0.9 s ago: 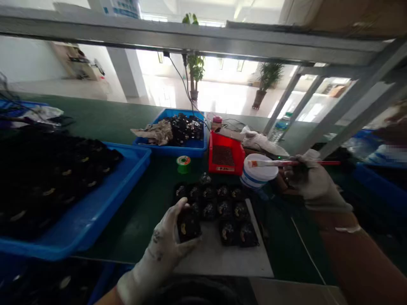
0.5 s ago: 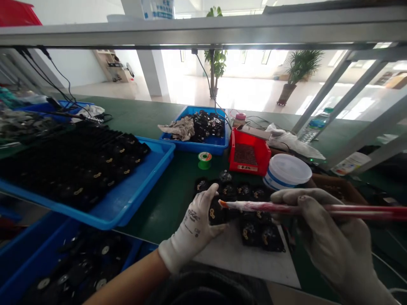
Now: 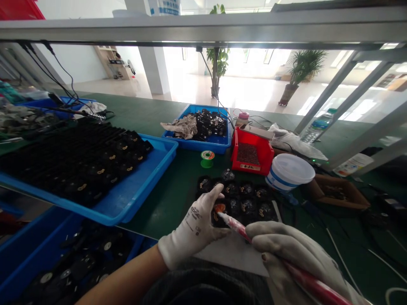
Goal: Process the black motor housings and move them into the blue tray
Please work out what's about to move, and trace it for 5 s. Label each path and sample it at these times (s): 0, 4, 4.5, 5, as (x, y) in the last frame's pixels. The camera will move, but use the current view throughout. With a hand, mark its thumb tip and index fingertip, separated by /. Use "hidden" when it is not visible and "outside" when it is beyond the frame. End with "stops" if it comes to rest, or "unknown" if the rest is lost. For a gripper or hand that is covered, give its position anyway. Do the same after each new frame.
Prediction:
red-handled brush: (280, 261) (323, 142) (334, 158) (346, 163)
black motor housing: (220, 213) (233, 231) stops
black motor housing: hidden (205, 237) (200, 233) (205, 211)
left hand: (230, 231)/(222, 186) (193, 227)/(209, 227) (203, 247)/(204, 218) (204, 221)/(196, 191)
right hand: (269, 247)/(260, 251) (298, 148)/(298, 152) (320, 147)/(315, 148) (339, 149)/(317, 157)

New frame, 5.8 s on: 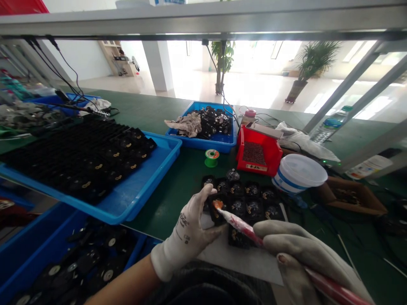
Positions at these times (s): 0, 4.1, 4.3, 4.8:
red-handled brush: (293, 261) hidden (304, 220) (285, 255)
black motor housing: (218, 208) (220, 232) stops
left hand: (223, 224)/(212, 185) (207, 213)/(200, 185) (215, 218)/(207, 185) (214, 225)/(207, 186)

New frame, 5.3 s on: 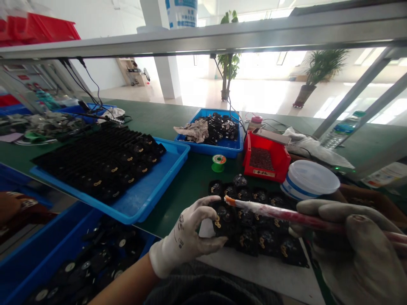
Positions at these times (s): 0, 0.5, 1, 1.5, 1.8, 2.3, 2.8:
red-handled brush: (315, 222) (323, 220) (318, 217) (306, 226) (287, 249) (303, 250) (306, 207)
black motor housing: (222, 219) (220, 217) (218, 215) (216, 212) (215, 211) (216, 220) (216, 219)
left hand: (222, 236)/(216, 223) (219, 231)/(214, 223) (218, 231)/(213, 223) (216, 228)/(205, 195) (217, 228)/(201, 187) (212, 241)/(209, 186) (213, 238)/(208, 189)
right hand: (340, 214)/(328, 213) (361, 215)/(342, 214) (356, 214)/(338, 212) (325, 219)/(310, 219) (277, 241)/(270, 242) (279, 245)/(274, 266) (292, 192)/(282, 204)

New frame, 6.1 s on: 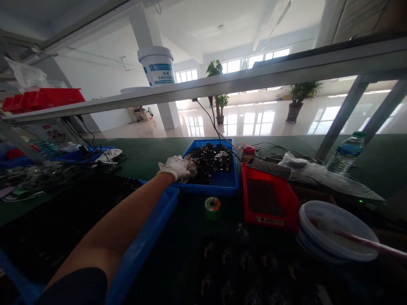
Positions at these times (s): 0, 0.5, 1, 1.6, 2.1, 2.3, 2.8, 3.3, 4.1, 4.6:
black square plate with metal disc: hidden hidden (252, 285) outside outside outside outside outside outside outside
small black and silver motor part: (241, 232) (241, 232) (241, 232) (241, 232) (241, 232) (241, 232) (239, 227) (241, 230) (239, 229) (247, 280)
left hand: (189, 171)/(188, 165) (208, 175)/(207, 171) (247, 268)/(256, 258) (225, 291)/(239, 272) (216, 250)/(224, 235) (218, 240)/(227, 229) (240, 229)/(240, 219) (241, 229)/(239, 226) (232, 224)/(236, 226) (235, 261)/(242, 265)

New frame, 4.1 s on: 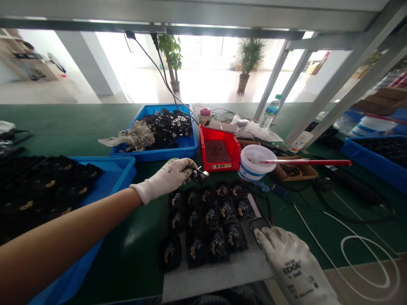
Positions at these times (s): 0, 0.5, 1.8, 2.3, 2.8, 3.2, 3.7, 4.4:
small black and silver motor part: (199, 175) (206, 200) (232, 256) hidden hidden hidden hidden hidden
left hand: (193, 171)/(197, 173) (195, 189)/(201, 191) (134, 259)/(137, 242) (146, 270)/(143, 245) (147, 265)/(145, 244) (147, 266)/(145, 244) (149, 264)/(147, 243) (149, 264)/(150, 244)
right hand: (281, 243)/(255, 231) (265, 240)/(253, 224) (233, 265)/(224, 250) (246, 244)/(244, 235) (247, 244)/(234, 237) (246, 244)/(233, 236) (242, 241)/(229, 235) (246, 241)/(228, 235)

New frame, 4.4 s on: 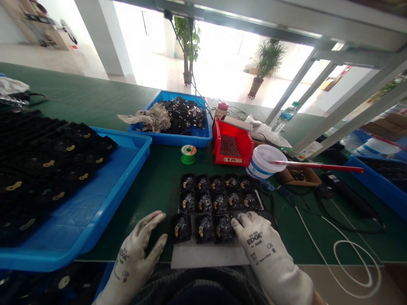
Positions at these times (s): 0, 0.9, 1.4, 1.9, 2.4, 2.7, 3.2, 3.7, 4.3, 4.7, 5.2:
left hand: (163, 233)/(164, 216) (241, 237)/(245, 226) (231, 232)/(239, 227) (233, 233)/(245, 230) (241, 234)/(248, 230) (242, 232)/(249, 229) (245, 234)/(253, 230) (249, 231)/(252, 230) (253, 234)/(256, 230) (251, 234)/(252, 230) (241, 232)/(245, 231)
right hand: (252, 228)/(235, 221) (276, 222)/(272, 212) (291, 233)/(283, 221) (292, 242)/(284, 232) (257, 241)/(256, 223) (255, 236)/(256, 222) (254, 235)/(257, 222) (255, 235)/(257, 222) (250, 234)/(254, 222) (251, 234)/(255, 221) (254, 235)/(256, 221)

